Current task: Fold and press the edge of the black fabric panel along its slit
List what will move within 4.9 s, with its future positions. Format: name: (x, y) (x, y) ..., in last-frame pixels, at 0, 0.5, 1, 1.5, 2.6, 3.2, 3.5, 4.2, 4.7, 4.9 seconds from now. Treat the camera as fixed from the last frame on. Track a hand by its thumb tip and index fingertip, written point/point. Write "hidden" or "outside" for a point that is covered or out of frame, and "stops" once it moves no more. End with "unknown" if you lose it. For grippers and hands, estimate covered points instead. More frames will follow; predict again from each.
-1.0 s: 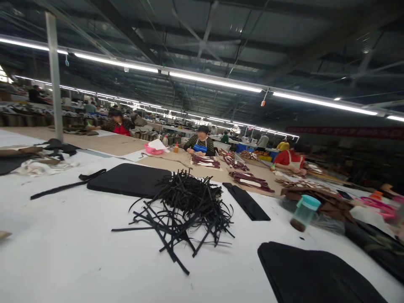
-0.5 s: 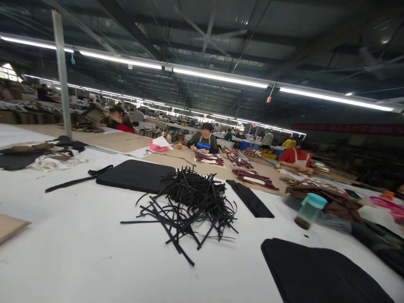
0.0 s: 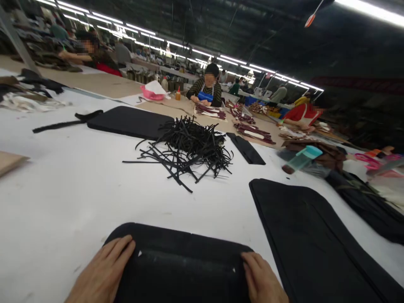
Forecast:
black fabric panel with slit: (186, 274) (170, 277) (169, 285) outside (166, 296) (163, 296) (167, 293) (172, 302) outside outside
left hand: (118, 264)/(136, 245) (185, 297)/(194, 294) outside/(195, 302) (187, 290)/(207, 279) (206, 278)/(212, 289) (208, 298)/outside (205, 278)/(211, 289) (152, 266)/(157, 276) (146, 276)/(141, 280) (143, 274)/(132, 275)

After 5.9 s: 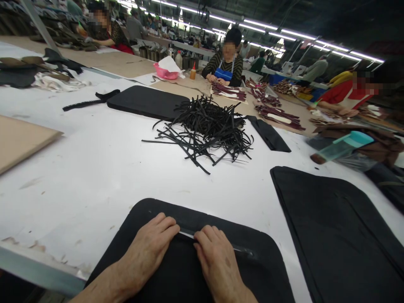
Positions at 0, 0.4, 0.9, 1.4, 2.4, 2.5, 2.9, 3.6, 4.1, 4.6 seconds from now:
black fabric panel with slit: (183, 268) (184, 266) (182, 267) (182, 269) (183, 272) (181, 272) (179, 272) (177, 275) (180, 276) (183, 283)
left hand: (170, 232)/(181, 235) (167, 231)/(175, 239) (164, 232)/(178, 230) (170, 242)/(181, 242) (166, 250)/(181, 243) (164, 249)/(178, 243) (149, 244)/(165, 240) (119, 236)/(140, 219) (146, 259)/(174, 247) (135, 251)/(163, 239)
right hand: (201, 242)/(195, 246) (199, 240)/(191, 242) (198, 243)/(191, 244) (197, 242)/(191, 244) (195, 249)/(186, 240) (194, 249)/(186, 240) (194, 252)/(185, 239) (196, 252)/(185, 242) (196, 251)/(186, 240) (194, 256)/(187, 243)

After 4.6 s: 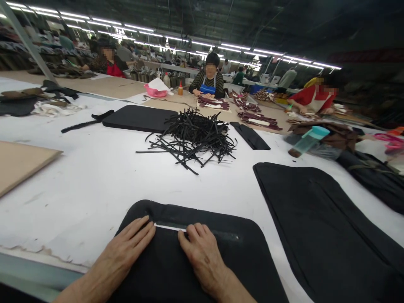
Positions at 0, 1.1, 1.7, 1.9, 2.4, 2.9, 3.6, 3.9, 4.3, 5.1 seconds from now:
black fabric panel with slit: (177, 265) (190, 267) (197, 261) (193, 260) (187, 251) (185, 249) (184, 245) (186, 250) (183, 256) (170, 250)
left hand: (133, 243)/(157, 230) (171, 248)/(184, 235) (187, 253)/(196, 237) (193, 251)/(205, 235) (211, 253)/(215, 238) (221, 257)/(230, 245) (217, 258)/(237, 241) (219, 254)/(242, 244) (221, 258)/(229, 256) (140, 208)/(144, 207)
right hand: (186, 244)/(179, 233) (200, 242)/(196, 241) (220, 243)/(211, 238) (227, 246)/(218, 239) (247, 250)/(236, 241) (245, 235)/(242, 239) (246, 231)/(244, 236) (252, 232)/(245, 232) (241, 251)/(228, 239) (184, 233)/(171, 222)

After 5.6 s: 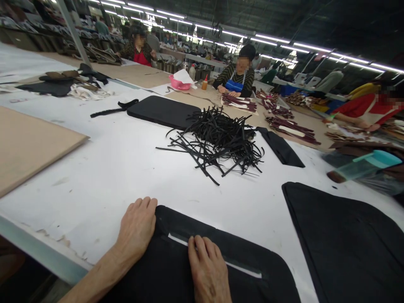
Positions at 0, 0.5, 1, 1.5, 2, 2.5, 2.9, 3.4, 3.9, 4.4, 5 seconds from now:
black fabric panel with slit: (186, 274) (188, 279) (188, 280) (187, 280) (190, 280) (194, 280) (192, 277) (192, 277) (199, 278) (198, 280) (198, 282)
left hand: (151, 210)/(156, 210) (167, 240)/(180, 237) (165, 240)/(177, 238) (174, 238)/(180, 244) (174, 232)/(180, 237) (175, 229)/(179, 235) (175, 228)/(177, 235) (174, 227)/(176, 232) (176, 243)/(198, 239) (173, 243)/(185, 238) (173, 242)/(190, 235)
right hand: (198, 259)/(188, 238) (199, 254)/(189, 238) (199, 247)/(190, 247) (198, 250)/(189, 247) (196, 246)/(191, 246) (212, 246)/(206, 253) (215, 246)/(208, 254) (214, 244)/(210, 250) (215, 242)/(211, 248) stops

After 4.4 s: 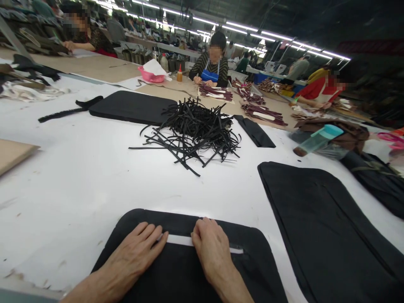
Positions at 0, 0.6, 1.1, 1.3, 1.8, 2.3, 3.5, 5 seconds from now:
black fabric panel with slit: (183, 271) (182, 274) (190, 272) (189, 272) (189, 269) (184, 266) (185, 259) (183, 279)
left hand: (155, 243)/(168, 235) (153, 242)/(171, 231) (170, 251)/(187, 237) (174, 251)/(187, 238) (176, 257)/(192, 238) (189, 259)/(199, 240) (215, 255)/(226, 240) (186, 274)/(205, 256)
right hand: (199, 231)/(196, 235) (197, 232)/(194, 235) (215, 242)/(211, 243) (227, 242)/(225, 249) (232, 236)/(229, 243) (235, 235)/(230, 241) (246, 244)/(247, 245) (220, 266)/(207, 250)

